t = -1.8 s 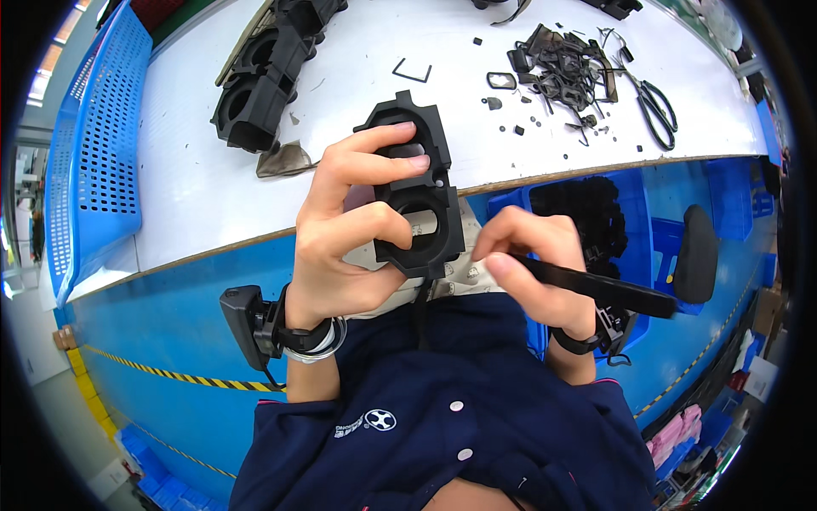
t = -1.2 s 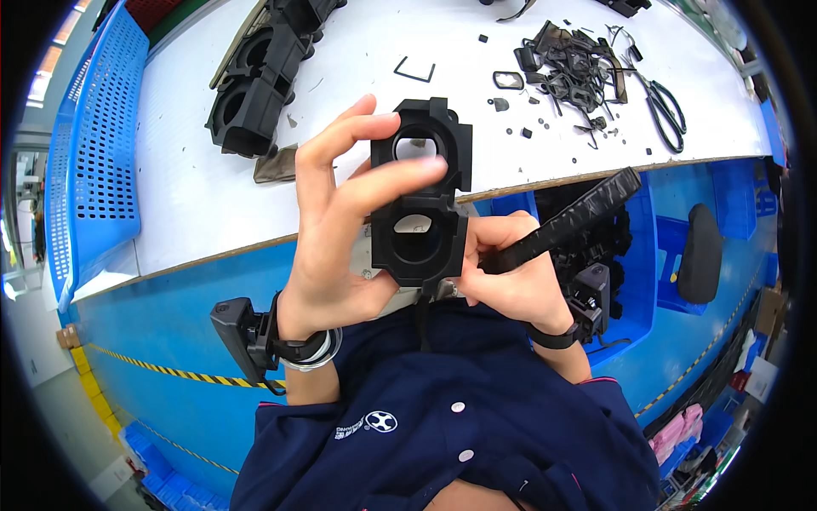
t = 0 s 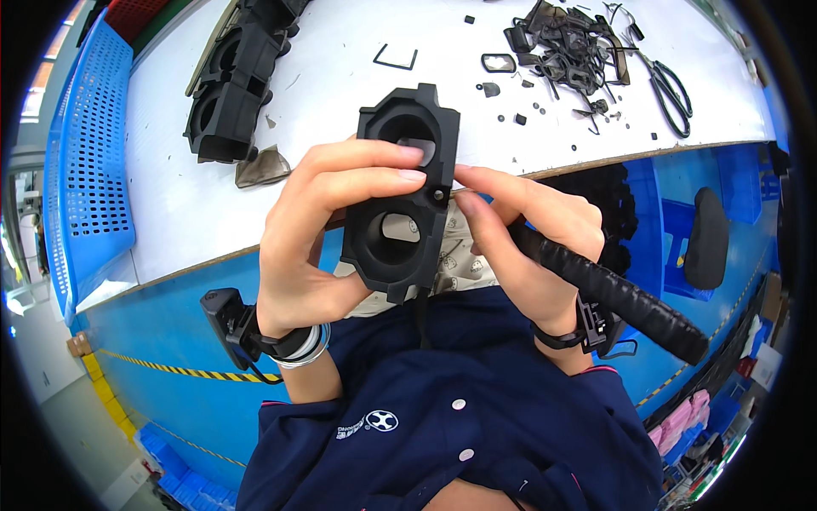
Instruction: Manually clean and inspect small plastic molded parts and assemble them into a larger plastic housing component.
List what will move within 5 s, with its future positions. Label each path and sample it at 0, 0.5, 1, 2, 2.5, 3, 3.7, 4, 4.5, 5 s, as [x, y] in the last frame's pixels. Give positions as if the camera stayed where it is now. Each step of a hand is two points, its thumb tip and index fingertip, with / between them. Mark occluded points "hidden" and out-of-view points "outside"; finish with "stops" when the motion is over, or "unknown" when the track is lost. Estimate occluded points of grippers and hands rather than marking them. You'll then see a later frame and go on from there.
black twin-bore molded housing: [402, 192] [467, 226] [478, 266] [429, 319] [443, 338] [497, 305] hidden hidden hidden hidden
black twin-bore molded housing: [231, 97] [231, 97] [231, 97] [231, 97] [231, 97] [231, 97] [231, 97] [231, 97] [227, 244] [346, 315]
black twin-bore molded housing: [273, 15] [273, 15] [273, 15] [273, 15] [273, 15] [273, 15] [273, 15] [273, 15] [179, 48] [245, 117]
black tape-wrapped trimming knife: [600, 284] [616, 324] [622, 345] [659, 348] [649, 336] [620, 327] [617, 243] [664, 295] [419, 98] [323, 92]
left hand: [401, 242]/[414, 168] [473, 273]/[373, 129] [478, 312]/[456, 205] [398, 389]/[397, 327] [424, 370]/[424, 372] [424, 364]/[472, 364] unknown
right hand: [461, 200]/[462, 169] [511, 223]/[520, 203] [523, 257]/[531, 253] [604, 221]/[585, 201] [529, 277]/[533, 255] [535, 250]/[544, 241] [549, 197]/[533, 173] [628, 224]/[575, 223] [502, 118]/[479, 92] [695, 104]/[692, 75]

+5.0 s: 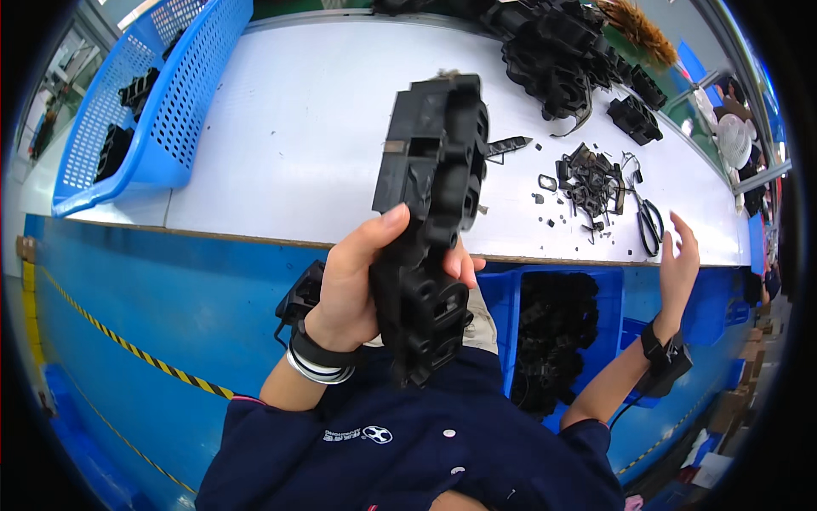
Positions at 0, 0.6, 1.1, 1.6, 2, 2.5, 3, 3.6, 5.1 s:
black twin-bore molded housing: [421, 313] [422, 354] [433, 377] [432, 381] [437, 382] [443, 380] [472, 358] [469, 348] [328, 150]
black twin-bore molded housing: [434, 153] [448, 167] [486, 198] [517, 233] [515, 234] [503, 218] [535, 215] [512, 208] [395, 123]
black-handled scissors: [645, 211] [679, 219] [560, 334] [539, 349] [541, 351] [551, 340] [549, 344] [538, 336] [650, 211]
left hand: [378, 195]/[457, 246] [348, 206]/[508, 205] [396, 230]/[515, 247] [435, 252]/[512, 283] [432, 245]/[518, 285] [426, 244]/[515, 269] [491, 284]/[480, 231] [473, 261]/[489, 244] [339, 170]/[324, 114]
right hand: [665, 231]/[668, 209] [675, 238]/[680, 233] [548, 401]/[545, 315] [538, 415]/[533, 332] [538, 410]/[538, 336] [538, 389]/[554, 323] [536, 418]/[543, 306] [521, 394]/[551, 314] [433, 134]/[420, 105]

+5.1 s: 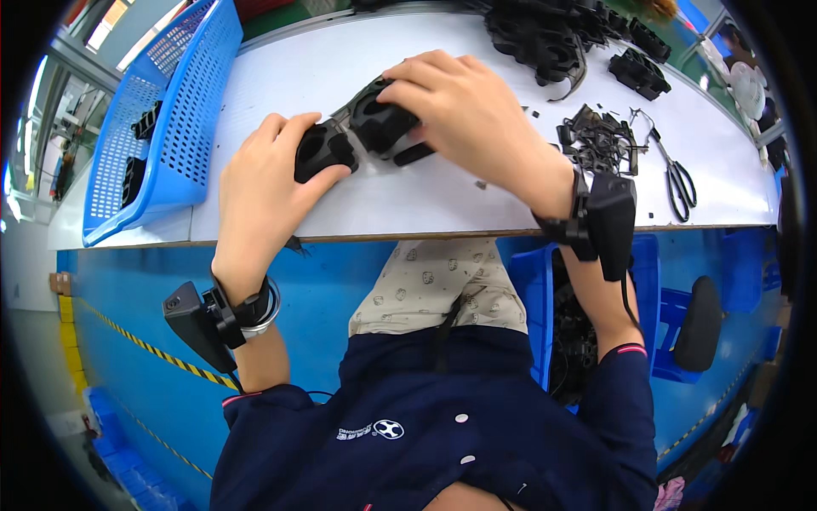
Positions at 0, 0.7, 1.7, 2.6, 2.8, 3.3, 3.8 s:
black twin-bore molded housing: [324, 151] [261, 144] stops
black twin-bore molded housing: [383, 115] [405, 186] [415, 189] [417, 181] [421, 182] [452, 218] [465, 216]
black tape-wrapped trimming knife: [415, 153] [415, 153] [609, 227] [534, 281] [530, 292] [653, 214] [604, 263]
left hand: [339, 167]/[316, 118] [389, 175]/[414, 146] [384, 181]/[422, 135] [446, 203]/[423, 135] [459, 209]/[429, 141] [413, 182]/[459, 152] [443, 162]/[467, 152]
right hand: [423, 119]/[402, 93] [498, 164]/[477, 107] [647, 220]/[562, 175] [461, 235]/[464, 201] [467, 224]/[471, 193] [611, 145]/[617, 121] [539, 233]/[556, 194]

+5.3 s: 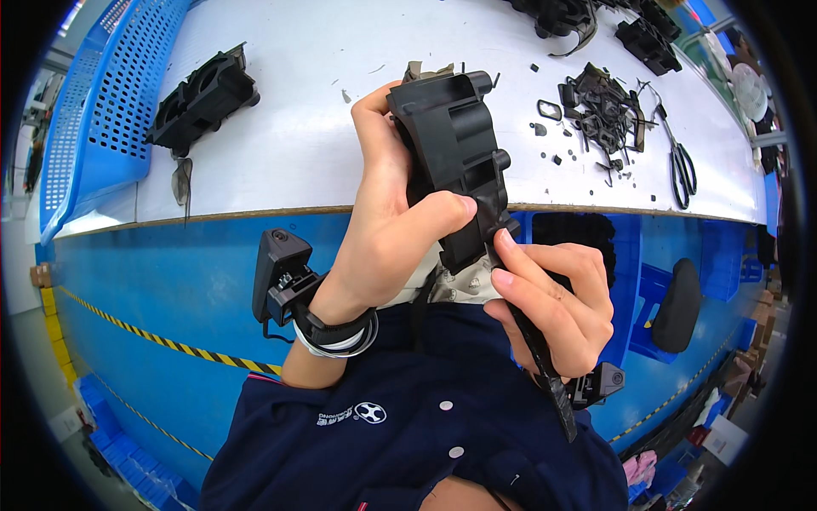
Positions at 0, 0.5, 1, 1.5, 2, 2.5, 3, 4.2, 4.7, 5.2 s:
black twin-bore molded housing: [453, 166] [454, 164] [457, 158] [459, 178] [497, 208] [487, 236] [478, 238] [474, 324] [505, 330] [307, 257]
black tape-wrapped trimming knife: [534, 342] [545, 337] [557, 326] [687, 222] [635, 271] [633, 270] [690, 265] [572, 327] [676, 290] [709, 255]
left hand: [465, 199]/[421, 87] [487, 186]/[417, 88] [501, 197]/[429, 75] [508, 216]/[429, 90] [521, 310]/[514, 128] [510, 328]/[488, 138] [498, 298]/[446, 131] [458, 377]/[514, 250] [489, 344]/[504, 296] [314, 377]/[290, 170]
right hand: [486, 294]/[501, 268] [497, 288]/[513, 260] [513, 258]/[524, 230] [655, 137]/[661, 118] [517, 240]/[527, 243] [531, 268]/[531, 291] [623, 194]/[600, 219] [499, 363]/[541, 347] [591, 350]/[578, 383] [698, 209]/[659, 194]

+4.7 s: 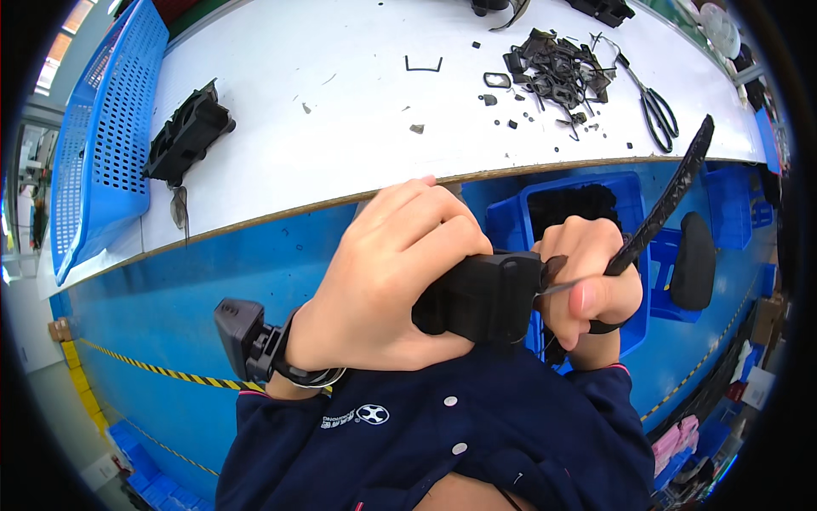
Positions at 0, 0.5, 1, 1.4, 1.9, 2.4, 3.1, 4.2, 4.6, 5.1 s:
black twin-bore molded housing: [483, 296] [262, 233] [272, 238] [346, 223] [362, 203] [261, 192] [247, 188] [383, 202] [346, 190] [366, 197]
black tape-wrapped trimming knife: [654, 220] [696, 186] [679, 187] [612, 262] [651, 224] [678, 205] [722, 147] [475, 266] [563, 202] [535, 205]
left hand: [473, 315]/[470, 260] [280, 340]/[244, 169] [266, 310]/[245, 136] [375, 326]/[342, 129] [372, 245]/[382, 143] [183, 226]/[213, 133] [214, 184]/[254, 83] [333, 206]/[410, 127] [276, 172]/[384, 106] [327, 219]/[367, 94]
right hand: [567, 298]/[570, 341] [672, 141]/[627, 137] [657, 143]/[617, 145] [428, 288]/[429, 168] [559, 156]/[544, 145] [660, 161]/[650, 147] [680, 92]/[666, 71] [436, 280]/[440, 268] [451, 237]/[449, 266] [436, 227]/[436, 256]

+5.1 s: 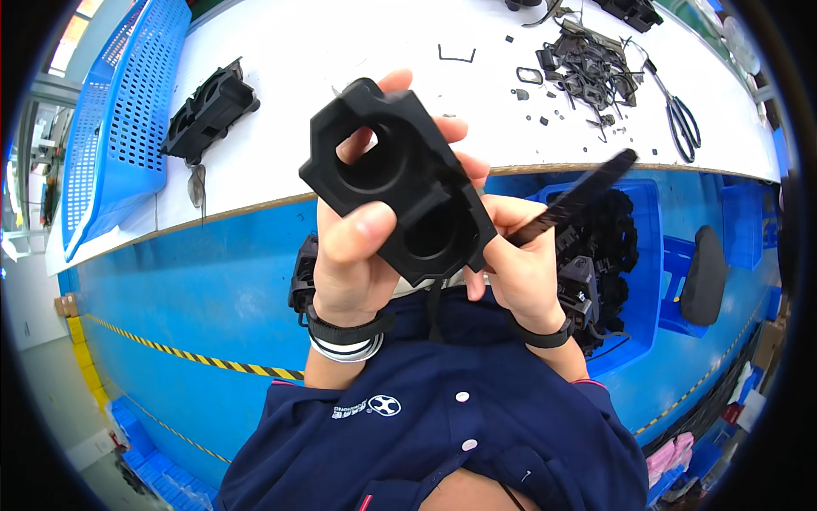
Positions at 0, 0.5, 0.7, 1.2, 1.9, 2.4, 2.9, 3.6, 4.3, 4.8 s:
black twin-bore molded housing: [398, 183] [374, 167] [395, 171] [417, 183] [428, 174] [448, 184] [488, 197] [422, 197] [443, 226] [450, 233]
black tape-wrapped trimming knife: [566, 204] [660, 207] [625, 243] [594, 309] [575, 309] [544, 294] [630, 348] [657, 190] [580, 292] [582, 309]
left hand: [362, 202]/[401, 78] [295, 146]/[414, 101] [305, 138]/[432, 109] [322, 138]/[450, 124] [343, 128]/[475, 121] [374, 135]/[492, 138] [447, 192]/[517, 153] [300, 210]/[424, 111] [353, 191]/[487, 139] [374, 201]/[496, 143]
right hand: [464, 220]/[462, 249] [611, 168]/[566, 190] [644, 215]/[535, 209] [508, 329]/[507, 286] [502, 319]/[506, 287] [494, 306]/[493, 292] [597, 314]/[623, 264] [614, 160]/[610, 85] [543, 348]/[529, 247] [537, 351]/[528, 256]

